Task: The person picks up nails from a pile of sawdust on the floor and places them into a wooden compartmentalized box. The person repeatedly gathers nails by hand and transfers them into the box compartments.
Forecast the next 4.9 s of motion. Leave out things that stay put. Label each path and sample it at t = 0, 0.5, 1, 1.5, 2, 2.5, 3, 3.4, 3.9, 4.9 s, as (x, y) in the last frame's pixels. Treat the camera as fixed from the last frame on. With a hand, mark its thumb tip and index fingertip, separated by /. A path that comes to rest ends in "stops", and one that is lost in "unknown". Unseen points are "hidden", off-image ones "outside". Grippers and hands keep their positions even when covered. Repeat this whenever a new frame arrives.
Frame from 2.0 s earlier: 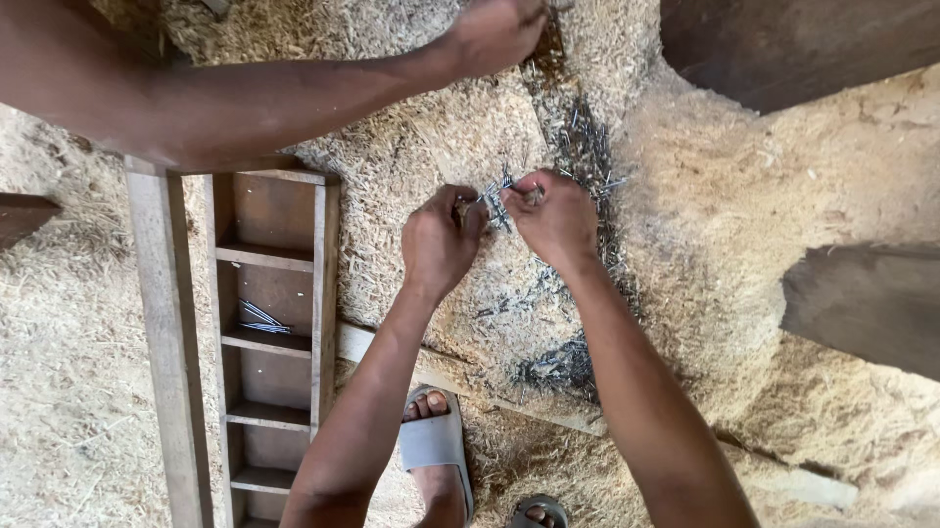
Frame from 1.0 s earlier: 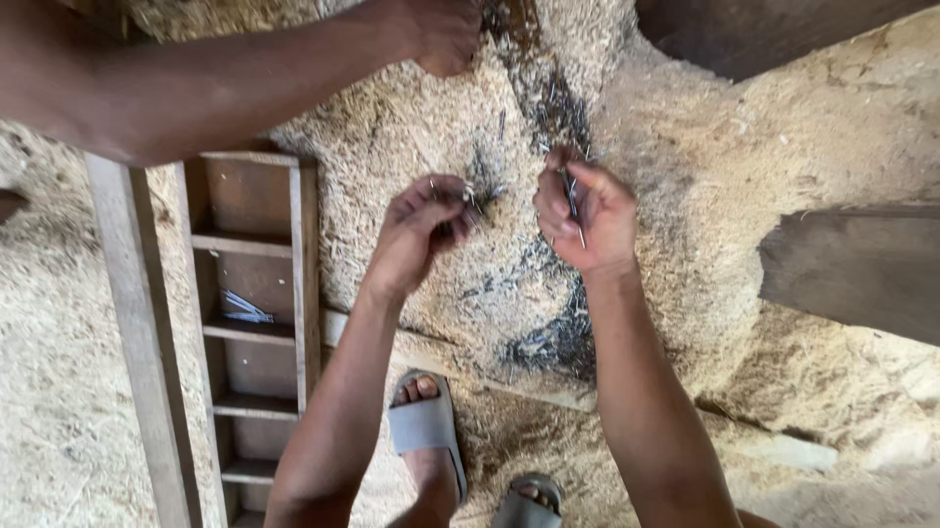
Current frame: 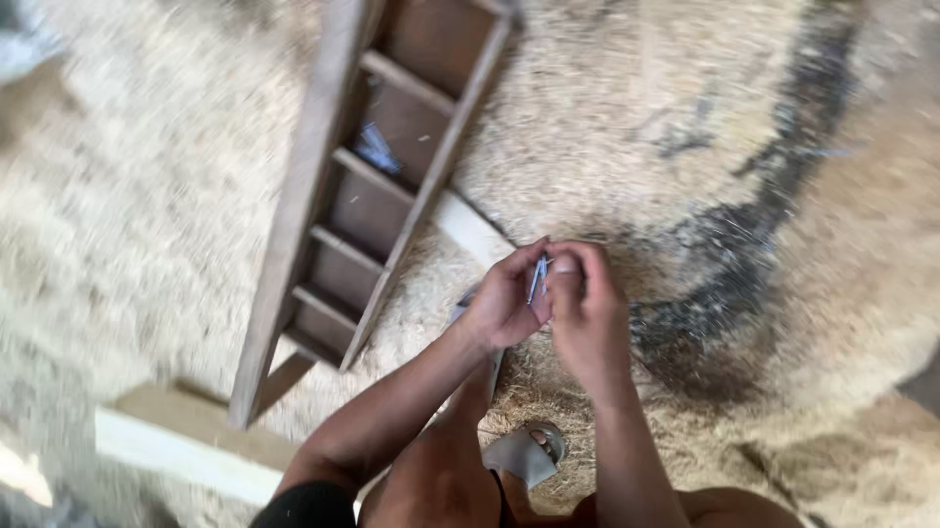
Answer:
bunch of steel nails: (538, 279) (378, 164) (386, 145) stops
bunch of steel nails: hidden hidden (537, 323) (558, 318) (584, 313) (615, 306) (739, 116) (734, 121) (794, 165) (779, 156)
left hand: (541, 230)/(567, 249) (358, 151)/(379, 170) (433, 217)/(438, 213) (504, 297)/(503, 288) (501, 315)/(507, 301) (585, 275)/(591, 266) (622, 131)/(640, 125) (637, 108)/(647, 114) (712, 101)/(700, 100) (677, 139)/(658, 127)
right hand: (560, 268)/(555, 260) (515, 297)/(510, 275) (533, 322)/(534, 318) (562, 327)/(565, 312) (568, 288)/(559, 283) (622, 281)/(612, 275) (704, 109)/(717, 111) (707, 111)/(713, 114) (841, 151)/(811, 140) (805, 133)/(793, 130)

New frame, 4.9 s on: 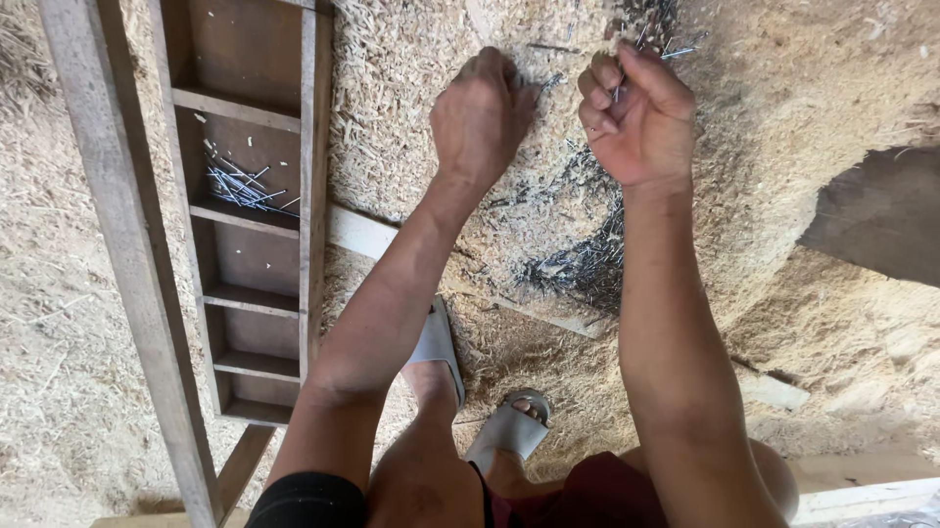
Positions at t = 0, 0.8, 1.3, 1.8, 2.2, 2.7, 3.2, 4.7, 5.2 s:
bunch of steel nails: (620, 81) (630, 73) (641, 89) (652, 105) (660, 117) (565, 109) (563, 121) (669, 82) (733, 87)
bunch of steel nails: hidden (471, 79) (476, 94) (493, 115) (479, 106) (496, 170) (496, 118) (540, 16) (485, 23)
left hand: (530, 88)/(507, 82) (481, 73)/(474, 62) (471, 93)/(488, 100) (511, 115)/(513, 135) (494, 109)/(491, 101) (500, 175)/(507, 181) (497, 114)/(505, 119) (539, 15)/outside (510, 13)/outside
right hand: (634, 51)/(622, 50) (626, 58)/(626, 51) (537, 104)/(525, 100) (550, 94)/(533, 97) (603, 112)/(603, 114) (549, 111)/(542, 110) (571, 121)/(566, 123) (690, 43)/(672, 57) (696, 73)/(693, 79)

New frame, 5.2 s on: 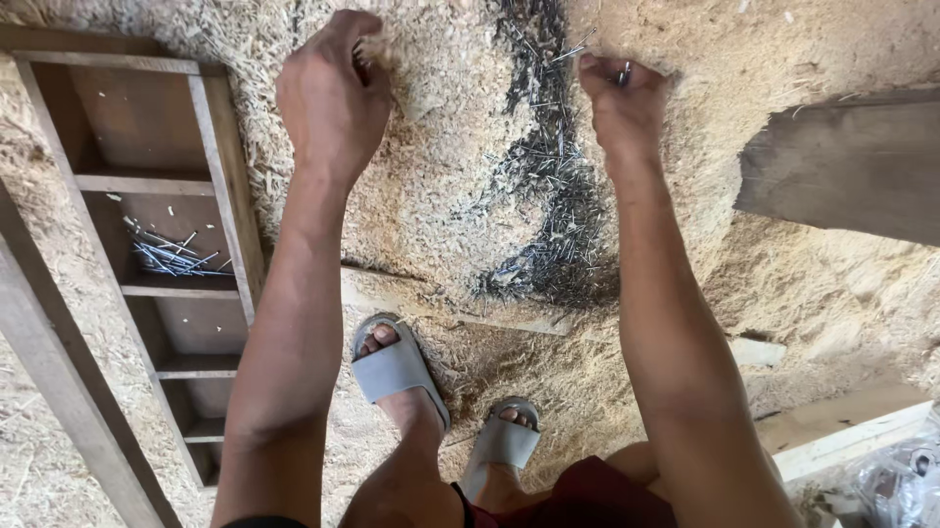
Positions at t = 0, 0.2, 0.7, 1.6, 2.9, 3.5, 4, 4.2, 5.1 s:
bunch of steel nails: (624, 73) (603, 61) (635, 107) (528, 29) (548, 231) (411, 298) (235, 221) (152, 185) (145, 246)
bunch of steel nails: (361, 56) hidden hidden (385, 119) (258, 213) (364, 346) (299, 386) (274, 401) (139, 287)
left hand: (384, 42)/(383, 30) (460, 59)/(469, 18) (434, 111)/(439, 100) (391, 107)/(393, 103) (293, 193)/(279, 182) (375, 344)/(385, 312) (296, 379)/(312, 334) (260, 375)/(278, 356) (121, 299)/(151, 277)
right hand: (587, 66)/(586, 72) (566, 48)/(561, 48) (657, 54)/(631, 75) (491, 32)/(518, 38) (526, 223)/(520, 242) (379, 306)/(391, 304) (183, 231)/(176, 179) (120, 198)/(146, 168) (143, 252)/(157, 221)

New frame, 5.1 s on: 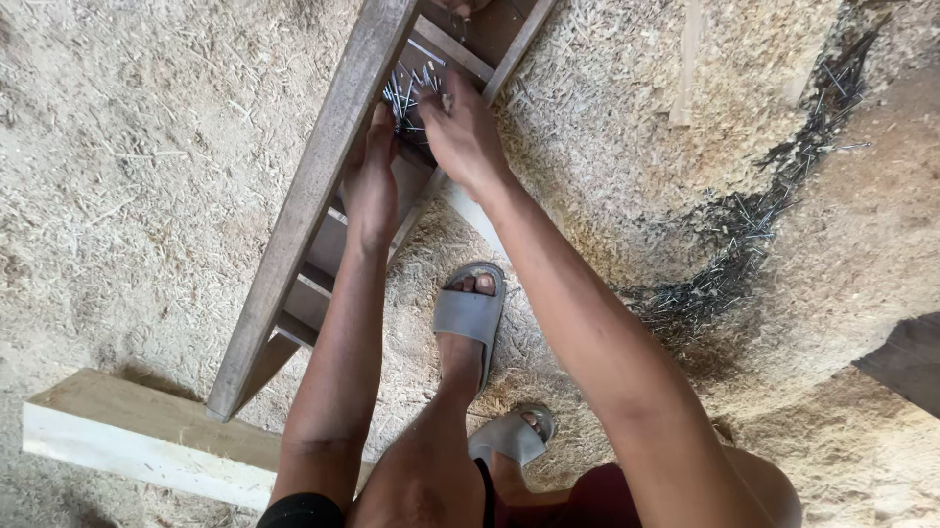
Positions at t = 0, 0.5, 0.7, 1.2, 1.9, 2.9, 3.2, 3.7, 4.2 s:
bunch of steel nails: (391, 117) (444, 98) hidden hidden hidden hidden hidden hidden hidden
bunch of steel nails: hidden hidden hidden hidden (830, 87) (845, 170) (807, 168) (831, 169) (832, 212)
left hand: (383, 117)/(395, 116) (448, 128)/(436, 109) (481, 122)/(469, 99) (523, 154)/(525, 163) (572, 204)/(568, 196) (743, 176)/(745, 169) (797, 149)/(792, 139) (784, 184)/(780, 192) (778, 149)/(776, 145)
right hand: (426, 92)/(439, 75) (550, 266)/(535, 259) (536, 298)/(527, 292) (618, 298)/(606, 302) (851, 96)/(875, 93) (828, 164)/(832, 157) (815, 168)/(827, 150) (838, 186)/(826, 168) (831, 192)/(829, 184)

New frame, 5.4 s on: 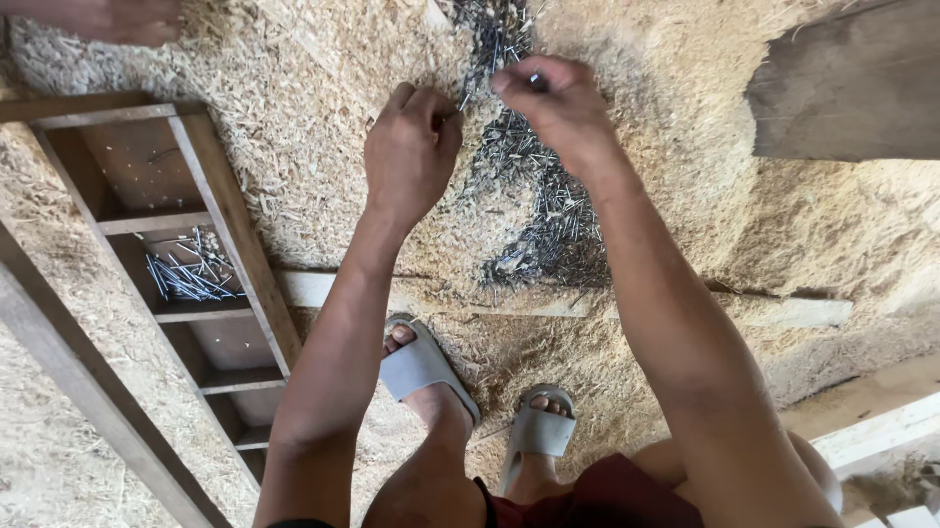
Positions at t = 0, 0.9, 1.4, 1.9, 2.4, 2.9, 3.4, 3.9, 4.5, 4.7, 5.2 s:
bunch of steel nails: (536, 81) (565, 40) (582, 15) (577, 58) (541, 44) (567, 83) (544, 12) (593, 98) outside (572, 46) (551, 39)
bunch of steel nails: (461, 103) (424, 94) (404, 103) (424, 61) (425, 53) (360, 84) (410, 91) (453, 98) (381, 145) (358, 150) (372, 96)
left hand: (454, 111)/(448, 112) (428, 115)/(423, 99) (415, 100)/(432, 90) (444, 58)/(454, 50) (451, 42)/(445, 46) (347, 40)/(372, 32) (440, 64)/(442, 70) (488, 98)/(492, 95) (366, 104)/(388, 111) (356, 115)/(382, 96) (398, 81)/(409, 96)
right hand: (497, 79)/(495, 82) (492, 62)/(484, 40) (530, 6)/outside (562, 22)/(552, 23) (504, 53)/(515, 62) (573, 48)/(563, 54) (516, 32)/(524, 10) (546, 94)/(540, 99) (537, 7)/(532, 22) (557, 11)/outside (523, 53)/(538, 44)

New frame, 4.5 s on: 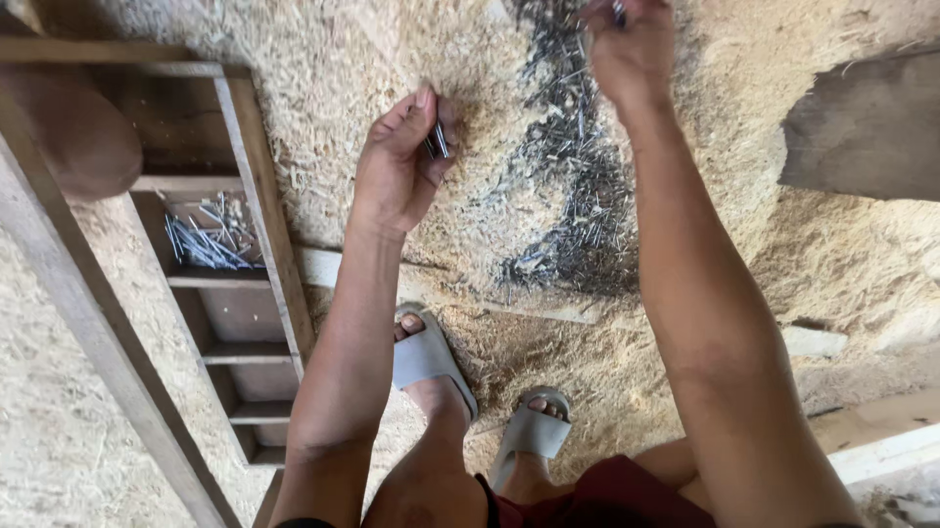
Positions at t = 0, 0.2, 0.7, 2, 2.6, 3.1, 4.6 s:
bunch of steel nails: (618, 13) (629, 65) (602, 56) (572, 73) (555, 87) (569, 187) hidden
bunch of steel nails: (439, 138) (416, 139) (432, 89) (418, 107) (403, 160) (474, 171) hidden
left hand: (431, 96)/(451, 105) (421, 105)/(447, 90) (461, 77)/(467, 94) (452, 113)/(460, 84) (424, 142)/(454, 133) (506, 165)/(518, 158) (131, 318)/(135, 305)
right hand: (596, 24)/(589, 38) (619, 30)/(611, 5) (573, 66)/(588, 60) (556, 80)/(553, 72) (530, 105)/(540, 99) (537, 176)/(536, 190) (453, 309)/(449, 316)

